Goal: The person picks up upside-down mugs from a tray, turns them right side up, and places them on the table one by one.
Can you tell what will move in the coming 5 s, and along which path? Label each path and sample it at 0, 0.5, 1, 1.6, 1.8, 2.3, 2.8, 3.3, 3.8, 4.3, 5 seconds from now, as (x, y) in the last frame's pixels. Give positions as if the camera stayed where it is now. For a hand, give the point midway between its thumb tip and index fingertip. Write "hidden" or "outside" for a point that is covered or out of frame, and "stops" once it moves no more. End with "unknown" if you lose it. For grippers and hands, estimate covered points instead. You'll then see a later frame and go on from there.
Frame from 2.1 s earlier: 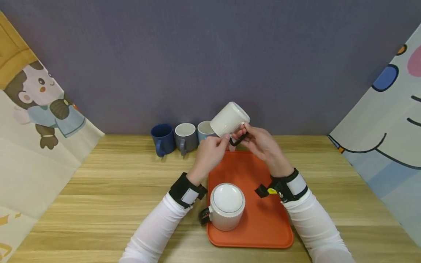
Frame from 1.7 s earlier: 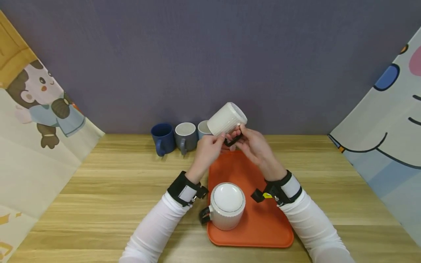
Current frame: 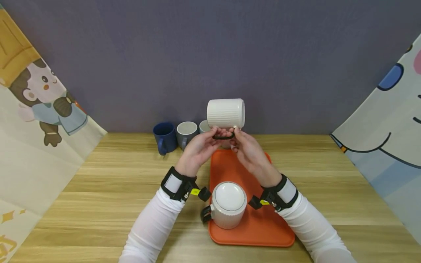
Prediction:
white ribbed mug with black handle: (226, 114) (227, 111) (225, 114) (228, 110) (229, 110) (234, 110) (240, 111) (246, 113) (252, 116) (257, 119) (255, 127)
left hand: (221, 128) (219, 124) (217, 126) (222, 122) (225, 119) (234, 118) (243, 118) (251, 119) (259, 122) (266, 123) (265, 133)
right hand: (235, 130) (234, 129) (231, 133) (237, 133) (240, 135) (253, 140) (266, 145) (276, 151) (283, 155) (288, 156) (296, 158)

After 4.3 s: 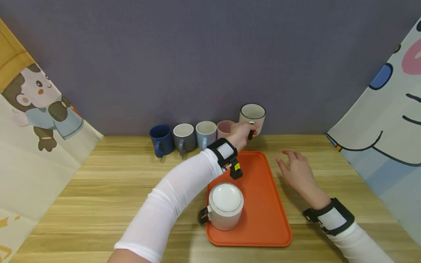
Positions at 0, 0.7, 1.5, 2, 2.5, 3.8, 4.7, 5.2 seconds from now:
white ribbed mug with black handle: (252, 119) (251, 128) (248, 133) stops
left hand: (261, 124) (261, 133) (258, 138) (259, 141) (258, 134) (221, 157) (216, 184) (210, 204)
right hand: (284, 156) (292, 158) (296, 159) (299, 160) (297, 159) (271, 153) (256, 148) (249, 149)

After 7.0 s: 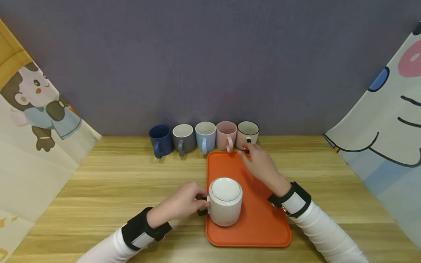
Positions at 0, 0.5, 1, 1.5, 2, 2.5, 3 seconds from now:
white ribbed mug with black handle: (225, 202) (221, 184) (215, 158) (214, 143) (215, 136) (217, 129) (224, 123)
left hand: (209, 208) (208, 191) (206, 169) (209, 155) (212, 149) (214, 141) (223, 136)
right hand: (243, 149) (243, 146) (242, 146) (237, 145) (234, 145) (229, 148) (230, 144)

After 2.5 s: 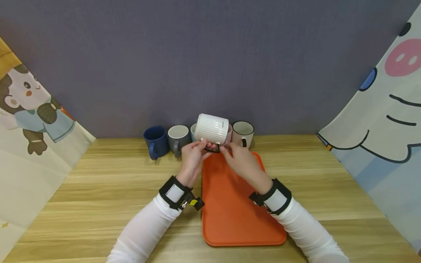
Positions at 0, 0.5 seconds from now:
white ribbed mug with black handle: (212, 129) (220, 123)
left hand: (210, 141) (218, 137)

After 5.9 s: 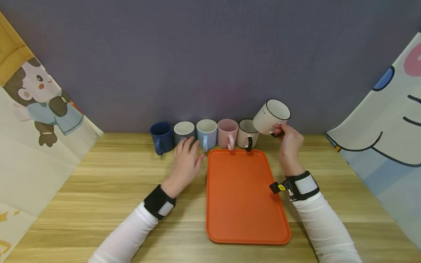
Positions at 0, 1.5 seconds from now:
white ribbed mug with black handle: (272, 117) (275, 128)
left hand: (202, 149) (174, 150)

